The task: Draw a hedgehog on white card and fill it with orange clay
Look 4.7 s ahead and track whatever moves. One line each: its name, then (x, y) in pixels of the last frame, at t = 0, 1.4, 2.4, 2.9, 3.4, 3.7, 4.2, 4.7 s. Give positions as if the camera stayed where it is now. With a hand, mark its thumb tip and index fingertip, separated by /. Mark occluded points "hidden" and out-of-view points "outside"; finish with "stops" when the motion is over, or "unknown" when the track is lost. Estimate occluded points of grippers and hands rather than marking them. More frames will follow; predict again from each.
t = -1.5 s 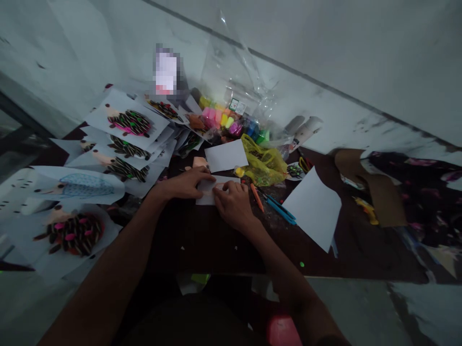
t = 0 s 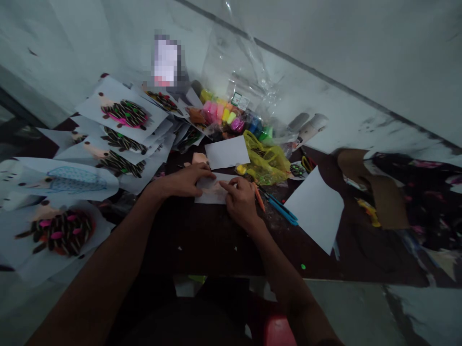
right hand: (228, 193)/(217, 184) (219, 198)/(213, 192) (218, 195)/(211, 187) (220, 195)/(213, 186) (223, 194)/(214, 185) (221, 194)/(215, 187) (220, 199)/(212, 193) (217, 201)/(210, 194)

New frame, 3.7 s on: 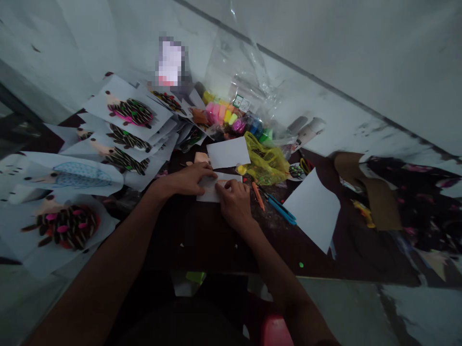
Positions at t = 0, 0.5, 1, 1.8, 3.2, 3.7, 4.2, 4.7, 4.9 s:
left hand: (201, 190)/(217, 179) (200, 189)/(215, 178) (201, 188)/(214, 177) (200, 188)/(215, 178) (208, 178)/(215, 175) stops

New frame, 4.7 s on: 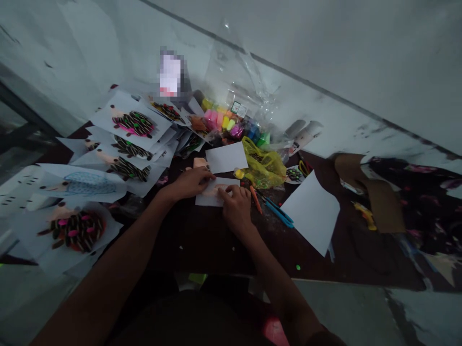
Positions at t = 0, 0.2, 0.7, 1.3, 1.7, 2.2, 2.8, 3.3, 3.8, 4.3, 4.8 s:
left hand: (207, 182)/(215, 179) (207, 181)/(215, 179) (207, 182)/(215, 179) (206, 182)/(215, 179) (205, 182)/(215, 179) (206, 182)/(215, 179) (205, 182)/(214, 179) (205, 182)/(213, 179) (205, 182)/(214, 179) (205, 182)/(214, 179) (207, 166)/(211, 166)
right hand: (226, 197)/(216, 189) (225, 199)/(214, 190) (223, 197)/(213, 189) (219, 200)/(208, 191) (214, 200)/(203, 192) (213, 200)/(200, 191) (228, 204)/(216, 198) (220, 206)/(209, 197) (222, 206)/(212, 197) (234, 199)/(222, 188) (239, 177)/(236, 180)

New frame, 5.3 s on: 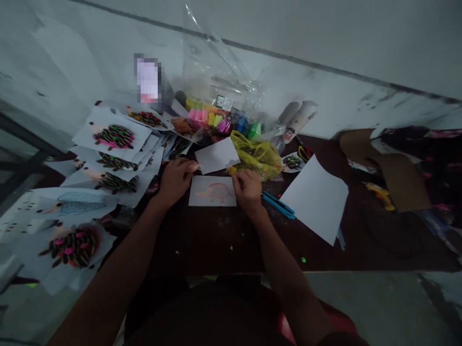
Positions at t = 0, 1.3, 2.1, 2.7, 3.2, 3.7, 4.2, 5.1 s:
blank white card: (217, 156) (217, 156) (217, 156) (217, 156) (217, 156) (217, 156) (224, 168) (226, 147)
left hand: (193, 169)/(196, 163) (197, 162)/(197, 150) (206, 162)/(212, 155) (226, 164)/(228, 165) (235, 172)/(228, 177) (224, 176)/(223, 174) (212, 159)/(217, 154) (189, 124)/(185, 114)
right hand: (233, 174)/(232, 181) (230, 177)/(229, 182) (230, 179)/(228, 182) (244, 171)/(240, 172) (228, 176)/(228, 175) (231, 174)/(228, 175) (238, 170)/(236, 177) (225, 169)/(224, 167)

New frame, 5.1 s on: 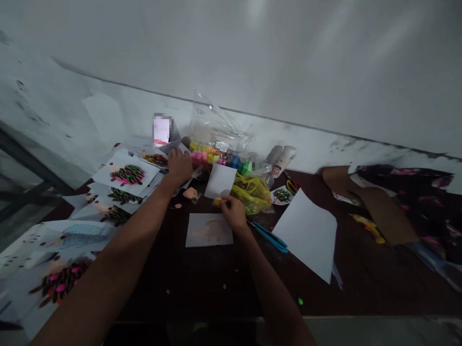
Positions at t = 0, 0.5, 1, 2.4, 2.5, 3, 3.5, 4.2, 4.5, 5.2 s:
small yellow clay packet: (217, 202) (207, 194) stops
orange-brown clay packet: (191, 164) (194, 164) (210, 196) (204, 208) (204, 209) (205, 207) (205, 209) (205, 211) (205, 211) (191, 209)
left hand: (190, 163)/(187, 155) (196, 165)/(196, 159) (214, 191)/(212, 182) (211, 204)/(211, 206) (211, 204)/(210, 203) (208, 201)/(207, 203) (210, 202)/(208, 203) (213, 208)/(209, 211) (210, 210)/(209, 208) (196, 193)/(195, 198)
right hand: (220, 201)/(219, 199) (215, 200)/(209, 190) (219, 197)/(214, 197) (213, 206)/(212, 208) (214, 207)/(213, 210) (213, 207)/(214, 210) (209, 213)/(206, 202) (210, 215)/(209, 213) (212, 215)/(210, 214) (219, 223)/(219, 225)

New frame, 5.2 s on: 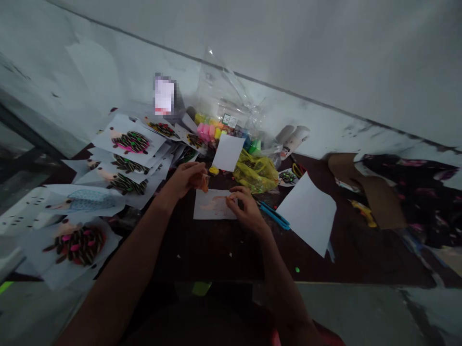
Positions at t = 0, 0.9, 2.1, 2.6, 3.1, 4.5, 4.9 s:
orange-brown clay packet: (202, 183) (201, 198) (211, 195) (209, 182) hidden hidden hidden
left hand: (208, 167)/(205, 172) (210, 187)/(213, 187) (221, 197)/(220, 189) (216, 180)/(211, 177) unknown
right hand: (229, 199)/(229, 201) (218, 198)/(220, 196) (218, 195)/(215, 196) (241, 184)/(238, 179) (217, 198)/(222, 201) (223, 199)/(221, 197) (214, 210)/(213, 203)

